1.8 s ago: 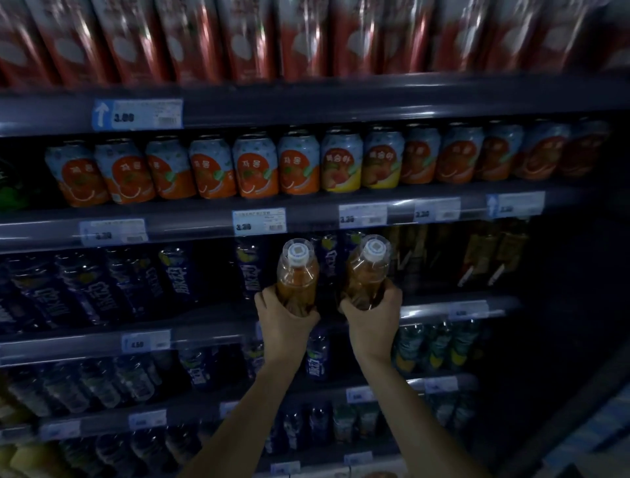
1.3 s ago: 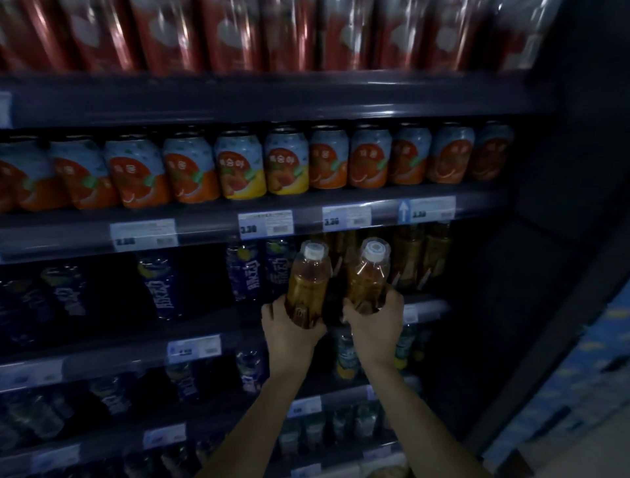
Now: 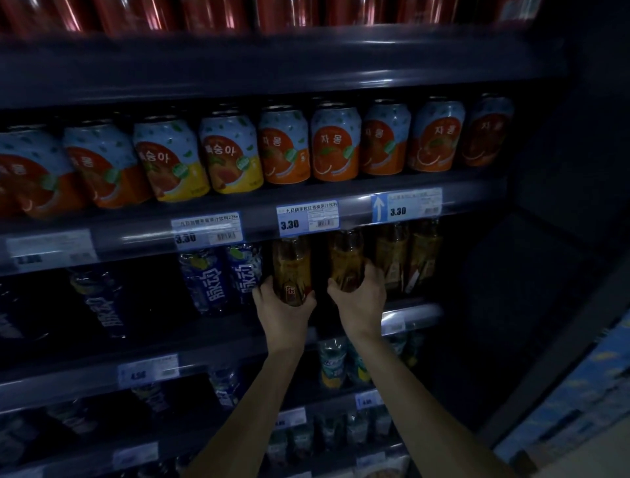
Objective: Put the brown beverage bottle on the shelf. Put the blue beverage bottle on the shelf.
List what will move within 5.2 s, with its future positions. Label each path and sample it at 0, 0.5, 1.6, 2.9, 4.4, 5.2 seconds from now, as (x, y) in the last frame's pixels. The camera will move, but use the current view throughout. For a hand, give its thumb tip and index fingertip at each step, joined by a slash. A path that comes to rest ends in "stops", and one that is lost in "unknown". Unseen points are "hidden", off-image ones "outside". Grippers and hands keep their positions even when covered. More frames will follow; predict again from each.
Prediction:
brown tea bottle with white cap: (292, 271) (293, 271) (310, 268) (319, 271) stops
blue bottle with yellow fruit label: (10, 315) (10, 315) (10, 315) (10, 315) (16, 308) (63, 303)
blue bottle with yellow fruit label: (100, 302) (100, 302) (100, 302) (100, 302) (114, 292) (116, 293)
left hand: (314, 288)/(271, 274) (309, 291)/(273, 275) (325, 288)/(286, 270) outside (35, 328)/(7, 324) (83, 321)/(48, 319)
right hand: (328, 276)/(361, 259) (335, 282)/(368, 266) (343, 281)/(367, 271) (80, 344)/(108, 323) (99, 311)/(145, 288) (103, 313)/(149, 288)

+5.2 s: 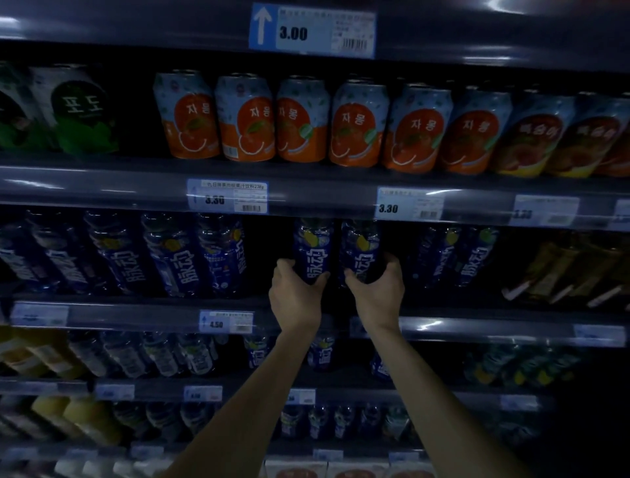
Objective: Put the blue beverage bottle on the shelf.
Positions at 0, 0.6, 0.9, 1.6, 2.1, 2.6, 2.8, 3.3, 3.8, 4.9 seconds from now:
blue bottle with yellow fruit label: (314, 251) (327, 253) (325, 253) (319, 254) stops
blue bottle with yellow fruit label: (436, 256) (436, 256) (436, 256) (439, 252) (427, 250) (424, 255) (422, 255) (410, 258) stops
blue bottle with green lime label: (475, 257) (475, 257) (475, 257) (480, 252) (472, 248) (466, 251) (462, 252) (452, 254) (469, 262) (489, 284)
left hand: (328, 271)/(294, 262) (343, 272)/(321, 279) (345, 274)/(322, 277) (455, 280)/(416, 250) (439, 271)/(401, 252) (435, 273)/(401, 263) (432, 278)/(403, 264) (417, 282)/(387, 269) (406, 298)/(370, 282) (355, 323)/(331, 300)
right hand: (347, 267)/(379, 253) (355, 268)/(384, 249) (372, 268)/(397, 253) (466, 268)/(494, 253) (457, 260)/(479, 242) (448, 263)/(472, 249) (445, 266)/(470, 252) (437, 271)/(461, 257) (449, 277)/(476, 272) (456, 311)/(496, 285)

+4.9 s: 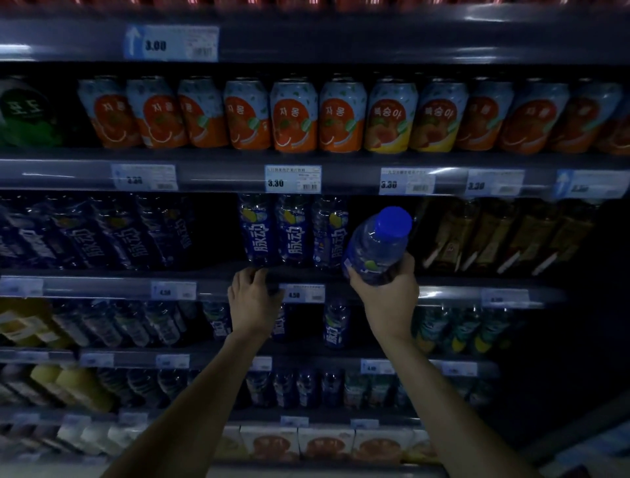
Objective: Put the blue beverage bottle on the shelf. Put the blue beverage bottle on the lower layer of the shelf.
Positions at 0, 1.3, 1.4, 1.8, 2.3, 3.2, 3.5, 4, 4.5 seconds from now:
blue bottle with green lime label: (377, 246) (312, 369) (325, 363) (356, 350) (369, 338) (372, 315) (367, 316) stops
left hand: (281, 288)/(263, 269) (253, 299)/(239, 274) (256, 299)/(239, 274) (285, 312)/(267, 286) (330, 369)/(319, 345) (328, 368)/(319, 348) (328, 361)/(319, 348) (329, 354)/(316, 343) (339, 342)/(320, 326)
right hand: (350, 270)/(383, 247) (294, 390)/(313, 375) (305, 386)/(323, 375) (336, 372)/(354, 360) (352, 356)/(370, 350) (359, 331)/(377, 323) (355, 331)/(374, 321) stops

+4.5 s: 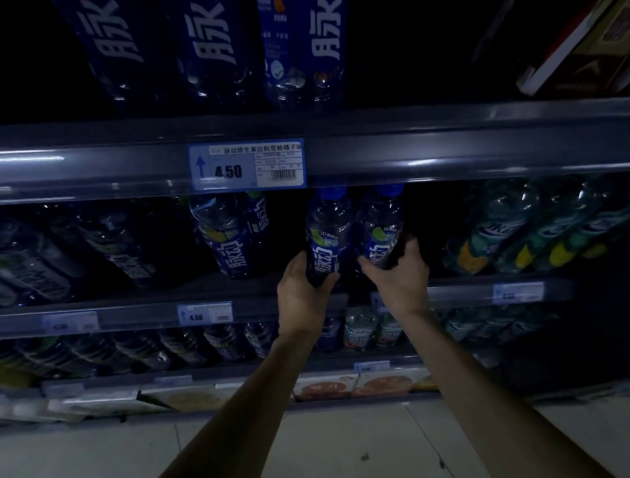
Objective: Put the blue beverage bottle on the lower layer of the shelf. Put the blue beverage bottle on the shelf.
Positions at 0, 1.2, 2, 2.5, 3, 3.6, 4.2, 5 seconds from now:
blue bottle with green lime label: (381, 230) (334, 236) (323, 244) stops
blue bottle with green lime label: (328, 235) (288, 238) (321, 246) stops
blue bottle with yellow fruit label: (223, 237) (223, 237) (224, 238) (231, 232) (225, 236) (165, 285) (69, 123) outside
left hand: (336, 272)/(304, 250) (289, 275)/(256, 253) (192, 315)/(175, 284) (186, 308)/(173, 278) (196, 315)/(186, 292) (128, 317)/(110, 280) (46, 239)/(6, 165) (304, 162)/(277, 97)
right hand: (358, 257)/(388, 236) (314, 268)/(352, 244) (201, 263)/(254, 238) (211, 254)/(254, 234) (204, 255)/(239, 238) (150, 321)/(177, 294) (13, 244)/(122, 144) (400, 91)/(503, 13)

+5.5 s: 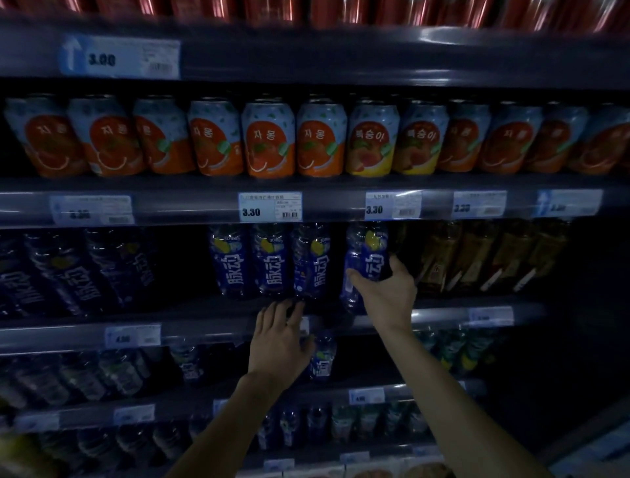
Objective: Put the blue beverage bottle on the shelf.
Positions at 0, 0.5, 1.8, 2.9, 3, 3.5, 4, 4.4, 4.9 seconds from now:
blue bottle with yellow fruit label: (271, 260) (271, 260) (271, 260) (276, 255) (277, 255) (272, 255) (271, 258) (278, 271) (278, 271)
blue bottle with yellow fruit label: (365, 266) (358, 259) (352, 257) (360, 262) stops
left hand: (312, 331)/(299, 297) (310, 334)/(299, 301) (304, 329)/(297, 285) (239, 272)/(211, 262) (240, 272)/(207, 257) (238, 272)/(203, 258) (235, 277)/(202, 261) (229, 304)/(205, 288) (218, 386)/(201, 371)
right hand: (350, 269)/(379, 256) (341, 266)/(363, 255) (336, 273)/(372, 258) (254, 274)/(293, 267) (256, 272)/(293, 267) (262, 272)/(287, 268) (260, 280)/(289, 270) (265, 317)/(283, 309) (242, 368)/(260, 357)

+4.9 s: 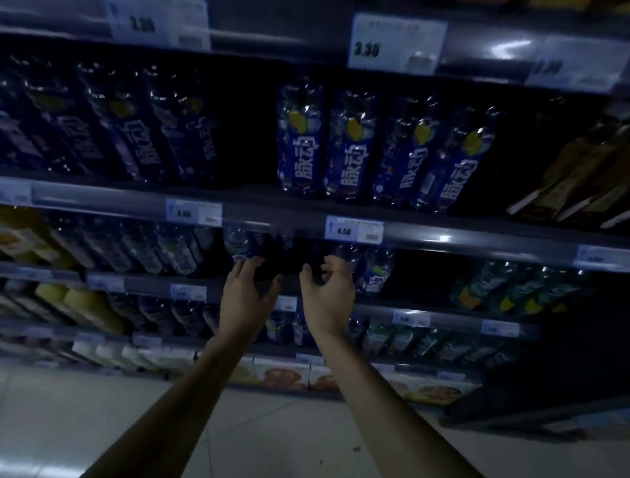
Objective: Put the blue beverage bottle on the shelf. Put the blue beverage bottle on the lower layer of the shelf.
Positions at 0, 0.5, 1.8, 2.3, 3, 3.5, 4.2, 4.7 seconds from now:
blue bottle with green lime label: (346, 258) (346, 258) (354, 260) (348, 258) (284, 249) (280, 250) stops
left hand: (280, 276)/(262, 259) (252, 296)/(239, 281) (255, 261)/(241, 251) (255, 260)/(240, 252) (253, 260)/(233, 249) (255, 263)/(235, 251) (318, 314)/(312, 288) (312, 311)/(305, 289)
right hand: (307, 262)/(323, 256) (279, 287)/(294, 276) (328, 276)/(359, 275) (327, 273)/(351, 271) (270, 268)/(300, 262) (265, 269)/(294, 261) (355, 286)/(387, 286) (363, 275)/(394, 273)

